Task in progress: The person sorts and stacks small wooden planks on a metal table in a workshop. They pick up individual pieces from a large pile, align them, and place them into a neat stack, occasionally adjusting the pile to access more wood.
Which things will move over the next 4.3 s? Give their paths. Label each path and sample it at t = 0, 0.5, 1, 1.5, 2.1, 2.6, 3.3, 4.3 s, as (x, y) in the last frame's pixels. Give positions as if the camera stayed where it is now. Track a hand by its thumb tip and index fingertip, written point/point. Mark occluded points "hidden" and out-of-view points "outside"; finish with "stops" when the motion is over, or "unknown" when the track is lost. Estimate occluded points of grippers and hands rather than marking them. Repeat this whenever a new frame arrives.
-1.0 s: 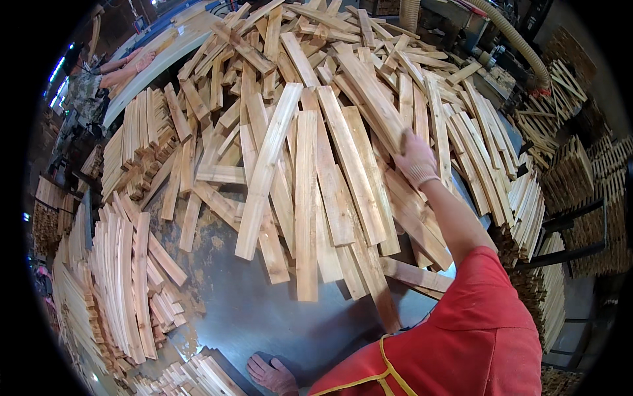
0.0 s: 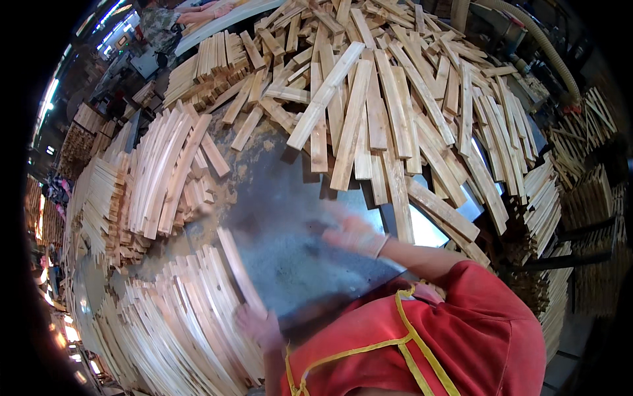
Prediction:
tan wooden plank: (243, 274) (241, 297) (241, 297) (241, 297) hidden hidden hidden hidden
light wooden plank: (394, 102) (390, 98) (356, 101) (283, 237) (243, 283) (245, 257) hidden hidden
light wooden plank: (351, 124) (351, 124) (349, 134) (289, 249) (251, 288) (254, 253) hidden hidden
long pale wooden plank: (325, 95) (325, 95) (325, 95) (325, 95) (325, 95) (327, 90) (293, 218) (267, 298)
small bunch of wooden planks: (466, 109) (466, 109) (466, 109) (466, 109) (462, 104) (457, 81) (327, 208) (321, 196)
left hand: (266, 316)/(247, 310) (287, 284)/(269, 275) (287, 281)/(270, 272) (298, 276)/(284, 264) (263, 300)/(238, 285) (319, 152)/(294, 136) (325, 290)/(316, 274) (351, 253)/(327, 233)
right hand: (322, 239)/(319, 209) (384, 119)/(395, 107) (345, 129)/(361, 99) (297, 274)/(294, 241) (458, 135)/(473, 128) (445, 106)/(458, 97) (363, 276)/(350, 250) (398, 150)/(403, 135)

